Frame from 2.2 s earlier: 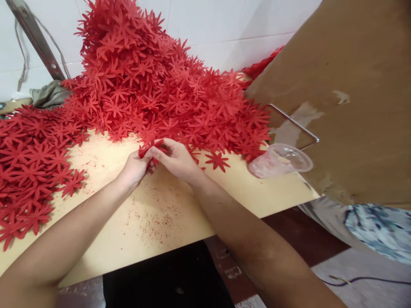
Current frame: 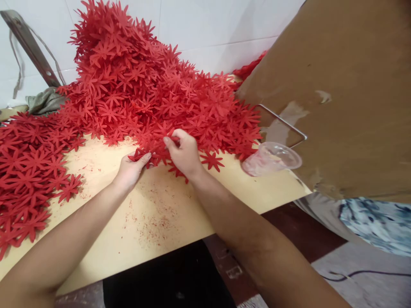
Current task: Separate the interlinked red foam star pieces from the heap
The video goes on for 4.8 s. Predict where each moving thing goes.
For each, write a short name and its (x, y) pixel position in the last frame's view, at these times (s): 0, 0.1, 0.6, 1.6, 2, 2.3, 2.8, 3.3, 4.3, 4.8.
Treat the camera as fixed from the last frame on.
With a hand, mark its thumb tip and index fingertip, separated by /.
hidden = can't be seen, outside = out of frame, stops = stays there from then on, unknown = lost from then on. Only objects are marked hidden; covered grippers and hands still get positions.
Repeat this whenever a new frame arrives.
left hand: (155, 154)/(153, 152) (155, 153)/(152, 151) (151, 151)/(149, 146) (150, 149)/(146, 154) (155, 147)/(151, 161) (158, 153)/(151, 161) (152, 151)/(149, 147) (158, 152)/(153, 156) (151, 151)/(147, 151) (154, 153)/(149, 152)
right hand: (166, 137)/(169, 142) (171, 132)/(173, 134) (152, 145)/(156, 153) (147, 137)/(147, 143) (148, 147)/(149, 149) (158, 135)/(164, 138) (163, 127)/(175, 144) (152, 144)/(155, 148) (169, 129)/(176, 115) (151, 151)/(143, 133)

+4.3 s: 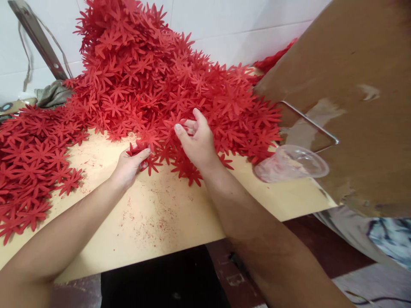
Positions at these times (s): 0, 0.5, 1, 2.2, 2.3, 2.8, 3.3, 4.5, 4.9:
red foam star: hidden (151, 137) (171, 129) hidden hidden hidden hidden hidden hidden
left hand: (153, 148)/(149, 148) (156, 150)/(151, 149) (158, 152)/(156, 147) (149, 143)/(146, 148) (151, 143)/(147, 152) (156, 151)/(155, 151) (150, 138)/(148, 157) (155, 144)/(151, 154) (155, 150)/(150, 156)
right hand: (174, 126)/(183, 110) (153, 148)/(146, 129) (175, 129)/(179, 139) (156, 140)/(159, 127) (150, 144)/(151, 137) (168, 129)/(164, 133) (146, 149)/(147, 151) (151, 144)/(152, 145) (177, 125)/(175, 127)

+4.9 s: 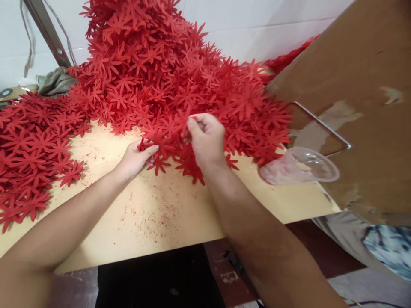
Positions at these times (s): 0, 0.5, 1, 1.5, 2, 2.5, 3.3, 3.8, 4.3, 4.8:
stack of red foam stars: (146, 145) (147, 142) (147, 147) (147, 142) (141, 145) (141, 143) (143, 144) (140, 142) stops
red foam star: hidden hidden hidden (159, 137) (170, 130) hidden hidden hidden hidden hidden
left hand: (160, 145)/(155, 150) (158, 136)/(151, 154) (161, 142)/(155, 152) (160, 136)/(151, 153) (158, 144)/(155, 143) (158, 144)/(153, 143) (159, 143)/(153, 147) (158, 142)/(155, 138) stops
right hand: (184, 120)/(182, 122) (153, 142)/(157, 140) (177, 127)/(181, 111) (153, 142)/(155, 144) (170, 128)/(174, 131) (174, 125)/(178, 126) (172, 129)/(175, 131) (163, 130)/(170, 142) (163, 136)/(166, 135) (171, 123)/(175, 140)

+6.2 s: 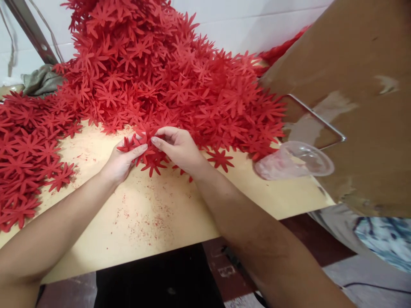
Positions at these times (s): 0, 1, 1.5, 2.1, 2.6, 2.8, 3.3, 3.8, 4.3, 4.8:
stack of red foam stars: (133, 144) (140, 148) (137, 147) (118, 135) (133, 141) (130, 140) (125, 140) (131, 143) stops
red foam star: hidden hidden hidden hidden (144, 141) (155, 132) (154, 130) hidden hidden hidden
red foam star: hidden hidden hidden hidden hidden hidden hidden (148, 138) (157, 132) hidden
left hand: (152, 146)/(147, 138) (155, 151)/(156, 139) (157, 149)/(153, 147) (137, 132)/(129, 128) (144, 131)/(146, 139) (145, 136)/(147, 136) (143, 135)/(142, 139) (150, 140)/(146, 142) (145, 137)/(148, 138) (142, 139)/(144, 131)
right hand: (147, 140)/(151, 142) (150, 137)/(161, 143) (147, 143)/(158, 148) (167, 123)/(179, 109) (139, 146)/(144, 148) (151, 136)/(156, 135) (153, 129)/(164, 145) (147, 138)/(151, 140) (155, 128)/(166, 145) (155, 136)/(158, 127)

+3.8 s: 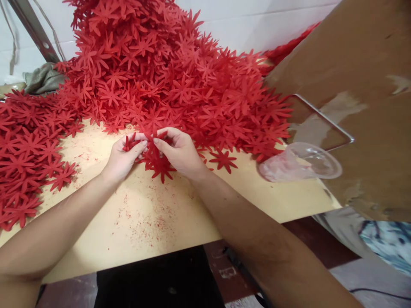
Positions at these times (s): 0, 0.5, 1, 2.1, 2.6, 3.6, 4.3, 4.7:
stack of red foam stars: (132, 143) (132, 141) (132, 142) (161, 142) (157, 142) (128, 137) (131, 137) (143, 142)
red foam star: (150, 138) (159, 131) hidden hidden hidden hidden hidden hidden
left hand: (152, 140)/(147, 142) (147, 137)/(150, 137) (143, 139)/(146, 130) (150, 136)/(151, 129) (126, 129)/(135, 133) (139, 131)/(134, 144) (145, 135)/(141, 142) (158, 147)/(152, 148)
right hand: (149, 138)/(153, 140) (157, 128)/(168, 145) (158, 136)/(160, 127) (157, 142)/(156, 143) (159, 145)/(159, 148) (161, 123)/(163, 141) (169, 121)/(174, 122) (141, 145)/(143, 149)

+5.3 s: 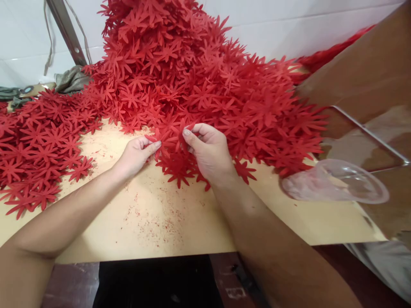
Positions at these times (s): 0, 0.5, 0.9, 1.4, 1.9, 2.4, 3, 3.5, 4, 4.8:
stack of red foam stars: (156, 138) (162, 141) (167, 133) (169, 131) (170, 132) (169, 131) (165, 143) (163, 145) (159, 144) (165, 138)
left hand: (164, 140)/(158, 149) (166, 138)/(162, 148) (164, 138)/(161, 148) (164, 138)/(155, 149) (165, 134)/(156, 150) (152, 135)/(144, 118) (170, 147)/(167, 144) (144, 130)/(134, 120) (155, 134)/(152, 139) (154, 132)/(151, 125)
right hand: (180, 131)/(185, 133) (159, 148)/(165, 148) (170, 138)/(177, 143) (180, 133)/(182, 123) (173, 135)/(182, 140) (178, 133)/(182, 135) (168, 137)/(176, 152) (162, 142)/(183, 152) (161, 144)/(171, 154) (169, 138)/(177, 142)

